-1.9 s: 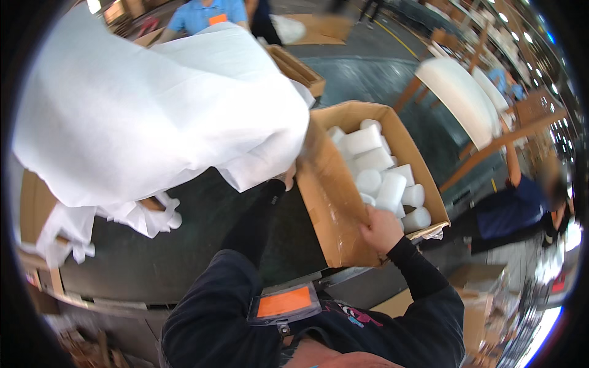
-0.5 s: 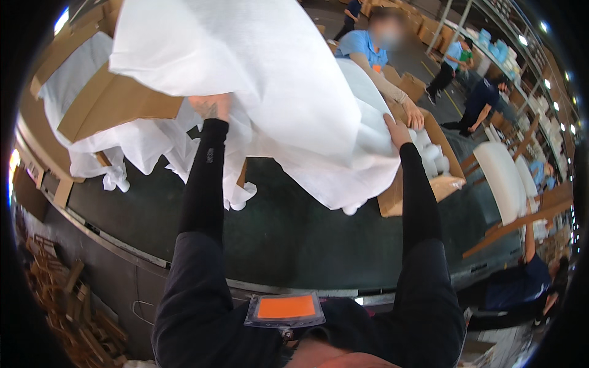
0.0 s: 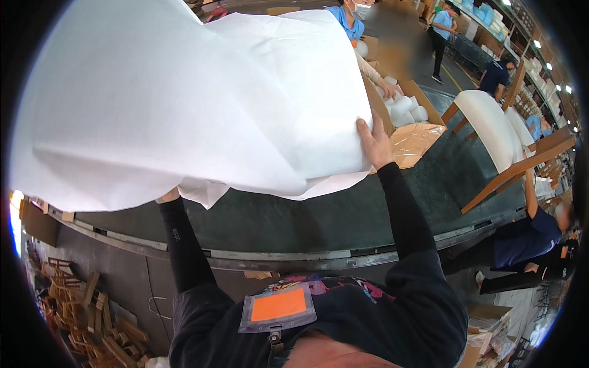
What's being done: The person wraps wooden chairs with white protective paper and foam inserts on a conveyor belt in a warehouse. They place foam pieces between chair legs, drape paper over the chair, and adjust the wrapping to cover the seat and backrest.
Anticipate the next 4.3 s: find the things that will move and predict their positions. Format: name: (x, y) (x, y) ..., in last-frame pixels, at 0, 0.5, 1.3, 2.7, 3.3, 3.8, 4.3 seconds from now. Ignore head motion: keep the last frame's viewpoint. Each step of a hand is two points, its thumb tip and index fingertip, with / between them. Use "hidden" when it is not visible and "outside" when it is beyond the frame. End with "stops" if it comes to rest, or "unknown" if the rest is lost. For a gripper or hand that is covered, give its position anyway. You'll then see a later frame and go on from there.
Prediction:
chair wrapped in white paper: (202, 115) (178, 151) (179, 160) (221, 123) (211, 128) (216, 118) (209, 114)
left hand: (157, 152)/(146, 148) (154, 203)/(145, 199) (112, 293)/(100, 295) (66, 192)/(60, 202) (64, 177)/(59, 192) (59, 183)/(56, 199) (56, 184)/(54, 198)
right hand: (359, 119)/(373, 108) (299, 98)/(302, 67) (297, 97)/(300, 66) (313, 122)/(325, 88) (377, 170)/(390, 152) (361, 253)/(369, 231) (360, 254)/(369, 230)

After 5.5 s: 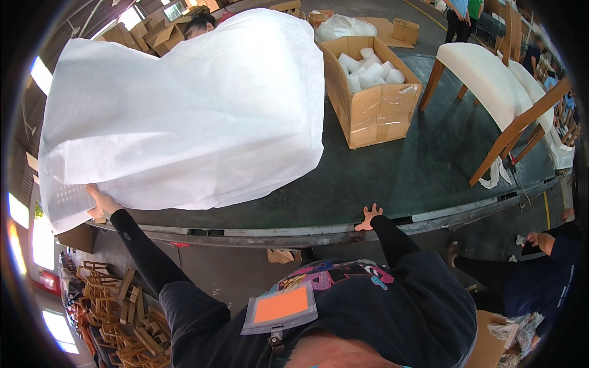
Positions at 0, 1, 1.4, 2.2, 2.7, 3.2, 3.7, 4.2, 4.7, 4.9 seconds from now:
cardboard box of foam sleeves: (372, 92) (372, 92) (372, 92) (366, 87) (360, 95) stops
chair wrapped in white paper: (189, 120) (198, 108) (201, 95) (207, 95) (211, 111) (211, 101) (219, 84) (233, 25) (180, 30) (163, 53)
left hand: (86, 179)/(86, 193) (91, 110)/(83, 135) (130, 51)/(116, 72) (201, 139)/(190, 136) (107, 84)/(89, 98) (117, 64)/(116, 59) (116, 64)/(122, 71) (127, 85)/(142, 87) (159, 122)/(166, 111) (159, 127)/(161, 117)

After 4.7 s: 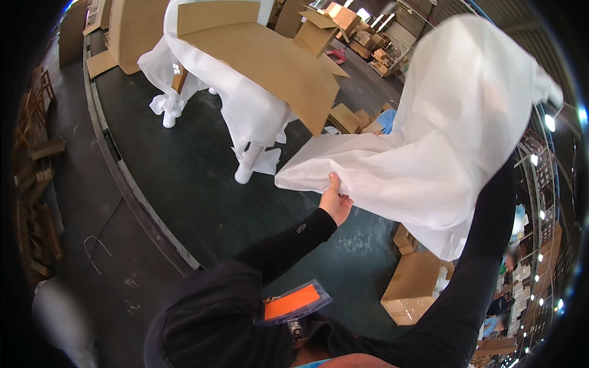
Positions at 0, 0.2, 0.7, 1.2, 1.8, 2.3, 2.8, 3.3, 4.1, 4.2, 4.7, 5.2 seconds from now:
chair wrapped in white paper: (442, 147) (395, 109) (271, 83) (266, 83) (245, 88) (277, 67) stops
left hand: (332, 173)/(347, 172) (310, 158)/(322, 153) (265, 148)/(274, 137) (215, 119)/(221, 126) (235, 125)/(237, 130) (180, 150)/(181, 155) (180, 268)/(178, 272) (261, 309)/(267, 300) (289, 347)/(284, 324) (288, 347)/(282, 325) (405, 296)/(422, 286) (406, 299)/(411, 294)
right hand: (468, 85)/(481, 78) (331, 8)/outside (212, 21)/(225, 11) (248, 31)/(265, 18) (222, 45)/(233, 40) (218, 220)/(224, 200) outside/(318, 366) outside (344, 363)/(357, 356) (341, 363)/(354, 356) (342, 366)/(354, 360) outside

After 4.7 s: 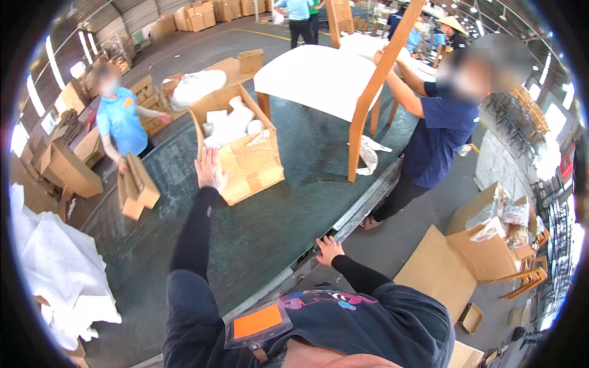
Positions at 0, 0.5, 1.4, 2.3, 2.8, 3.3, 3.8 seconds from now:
cardboard box of foam sleeves: (237, 144) (238, 155) (169, 272) (160, 252) stops
wooden cane-back chair with white seat: (327, 83) (327, 83) (327, 83) (268, 78) (255, 90) (203, 112) (210, 121)
left hand: (224, 173)/(215, 149) (226, 175)/(222, 166) (180, 321)/(174, 319) (266, 118)/(227, 106) (196, 124)/(170, 120) (141, 131)/(131, 136) (108, 95)/(127, 85)
right hand: (316, 258)/(318, 237) (358, 256)/(363, 245) (235, 286)/(221, 260) (331, 40)/(331, 44) (320, 69)/(317, 68) (163, 129)/(171, 115) (172, 146)/(180, 127)

